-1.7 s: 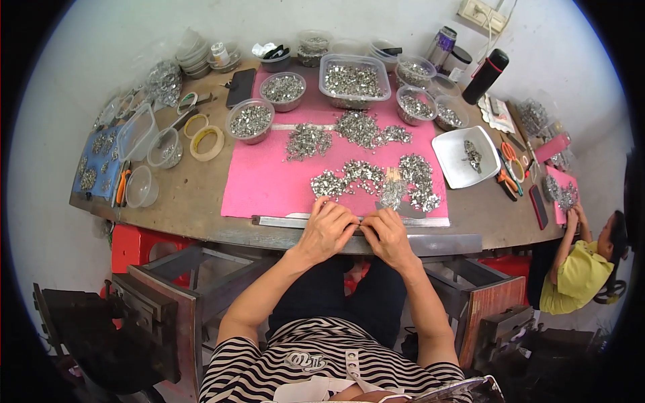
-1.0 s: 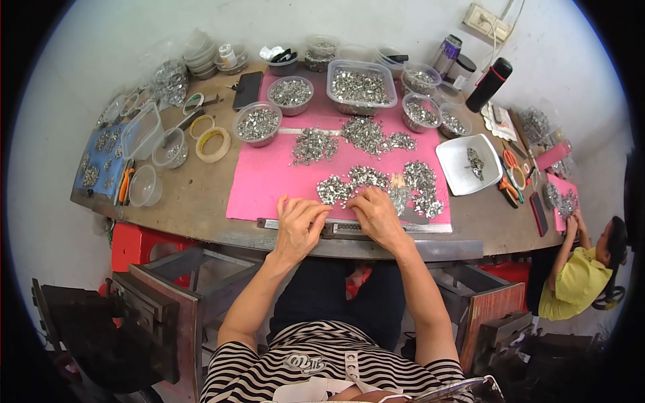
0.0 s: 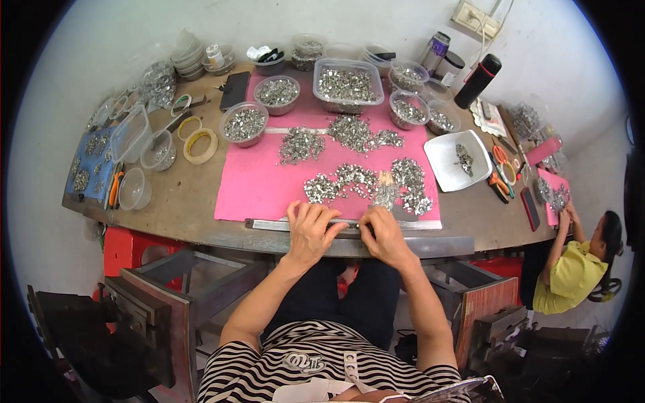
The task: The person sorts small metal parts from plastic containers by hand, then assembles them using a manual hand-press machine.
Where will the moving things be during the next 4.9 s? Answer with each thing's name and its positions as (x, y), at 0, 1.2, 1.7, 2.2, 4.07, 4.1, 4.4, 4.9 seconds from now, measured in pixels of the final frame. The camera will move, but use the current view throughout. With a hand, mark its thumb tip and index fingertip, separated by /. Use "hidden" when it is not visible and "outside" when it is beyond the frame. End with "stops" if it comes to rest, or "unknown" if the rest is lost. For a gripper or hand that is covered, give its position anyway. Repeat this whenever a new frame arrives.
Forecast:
dark slotted metal jig: (352, 230) (350, 228) (350, 228) (357, 231) (359, 230) (359, 231) (359, 232) (366, 232)
left hand: (344, 224)/(336, 213) (340, 236)/(340, 209) (344, 207)/(340, 202) (352, 227)/(349, 222) (350, 220)/(349, 215) (351, 223)/(350, 219) (351, 230)/(351, 223) (358, 232)/(361, 225)
right hand: (363, 225)/(365, 222) (363, 222)/(356, 207) (355, 202)/(356, 198) (364, 226)/(366, 222) (369, 219)/(370, 215) (368, 223)/(370, 219) (367, 231)/(369, 227) (368, 201)/(370, 198)

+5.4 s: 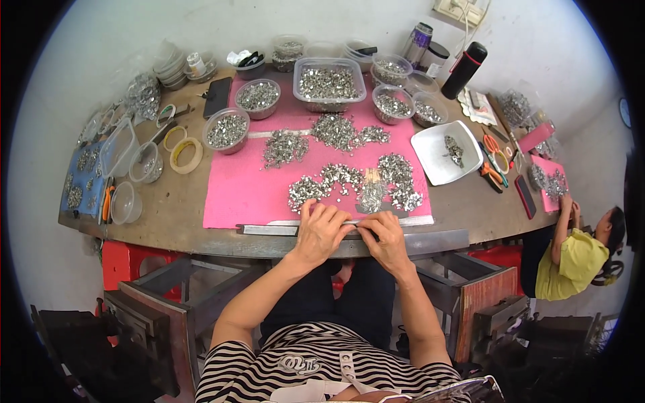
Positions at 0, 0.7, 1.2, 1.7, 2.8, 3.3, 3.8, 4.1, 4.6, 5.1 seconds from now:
dark slotted metal jig: (352, 231) (345, 230) (345, 230) (349, 230) (342, 230) (342, 230) (342, 230) (344, 229) (341, 230) (335, 231)
left hand: (351, 227)/(347, 218) (336, 202)/(334, 198) (336, 204)/(335, 199) (334, 228)/(333, 225) (326, 222)/(329, 207) (334, 203)/(331, 199) (318, 214)/(315, 211) (325, 228)/(324, 223) (325, 203)/(323, 199) (326, 204)/(325, 201)
right hand: (362, 228)/(363, 223) (358, 201)/(360, 199) (356, 208)/(357, 207) (369, 223)/(368, 220) (355, 218)/(348, 208) (353, 202)/(353, 196) (354, 205)/(358, 202) (354, 208)/(358, 206) (356, 208)/(358, 206) (339, 225)/(342, 222)

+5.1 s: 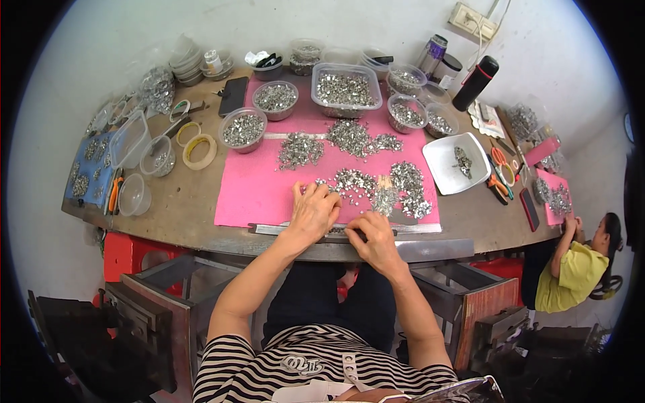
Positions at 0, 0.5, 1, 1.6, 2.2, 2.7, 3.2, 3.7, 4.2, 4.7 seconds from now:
dark slotted metal jig: (345, 235) (351, 234) (341, 236) (348, 234) (349, 234) (352, 236) (369, 236) (367, 242) (353, 241) (353, 241)
left hand: (337, 208)/(336, 205) (333, 213)/(333, 210) (330, 233)/(330, 226) (326, 207)/(327, 203) (330, 233)/(330, 223) (281, 237)/(270, 219) (349, 255)/(354, 235) (348, 243)/(353, 227) (353, 174)/(352, 170) (357, 171)/(355, 170)
right hand: (349, 229)/(353, 226) (363, 212)/(364, 208) (342, 232)/(344, 228) (358, 207)/(359, 202) (367, 212)/(367, 205) (387, 231)/(388, 225) (391, 228)/(393, 221) (388, 248)/(388, 244) (379, 155)/(381, 153) (381, 167)/(385, 167)

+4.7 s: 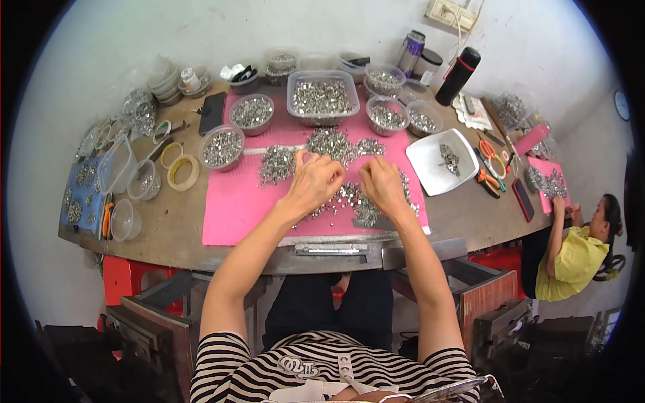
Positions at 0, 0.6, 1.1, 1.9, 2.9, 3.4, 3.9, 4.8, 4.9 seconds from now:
dark slotted metal jig: (341, 251) (340, 251) (349, 250) (353, 248) (340, 252) stops
left hand: (339, 180)/(337, 179) (331, 232)/(329, 229) (341, 244)/(341, 240) (345, 247)/(345, 244) (341, 163)/(339, 160) (341, 152)/(339, 150) (336, 160)/(336, 158) (339, 226)/(338, 224) (340, 226)/(339, 223)
right hand: (364, 173)/(368, 173) (356, 249)/(358, 246) (367, 247)/(365, 241) (372, 241)/(370, 237) (396, 198)/(396, 194) (373, 155)/(377, 152) (387, 231)/(391, 230) (358, 250)/(359, 246) (358, 249)/(359, 246)

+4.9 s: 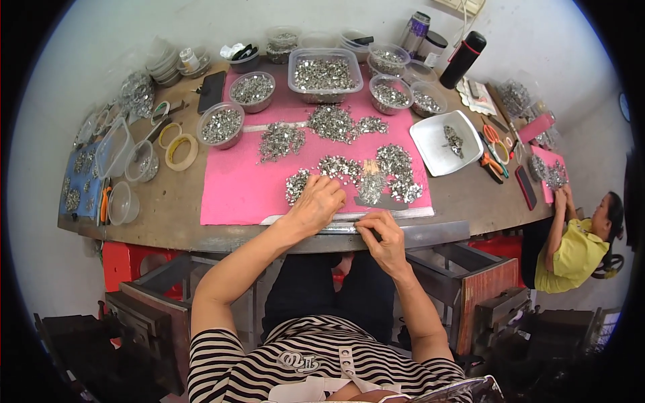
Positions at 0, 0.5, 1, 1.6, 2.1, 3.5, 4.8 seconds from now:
dark slotted metal jig: (341, 230) (345, 230) (349, 230) (356, 231) (352, 229) (347, 229) (355, 230)
left hand: (342, 204)/(341, 201) (337, 218)/(337, 216) (344, 226)/(344, 223) (346, 234)/(346, 227) (362, 210)/(362, 204) (343, 227)/(348, 210) (349, 228)/(369, 211)
right hand: (360, 228)/(361, 225) (363, 228)/(366, 224) (363, 230)/(364, 225) (379, 226)/(378, 219) (382, 220)/(382, 215) (358, 226)/(360, 224) (369, 225)/(369, 218)

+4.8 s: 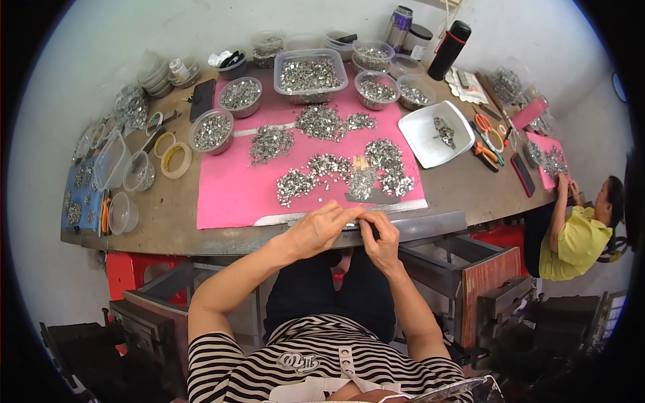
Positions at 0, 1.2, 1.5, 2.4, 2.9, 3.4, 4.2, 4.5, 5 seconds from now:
dark slotted metal jig: (349, 227) (347, 226) (346, 226) (345, 226) (343, 226) (343, 225) (339, 224) stops
left hand: (342, 225)/(360, 206) (344, 229)/(349, 220) (344, 230)/(343, 222) (333, 232)/(333, 220) (334, 232)/(333, 220) (334, 231)/(331, 214) (334, 231)/(331, 212) (334, 231)/(332, 213) (277, 156)/(272, 140)
right hand: (362, 221)/(361, 214) (357, 195)/(356, 191) (351, 193)/(351, 189) (353, 193)/(353, 188) (352, 191)/(351, 188) (353, 203)/(353, 199) (347, 223)/(347, 221) (347, 227)/(344, 223) (289, 153)/(289, 145)

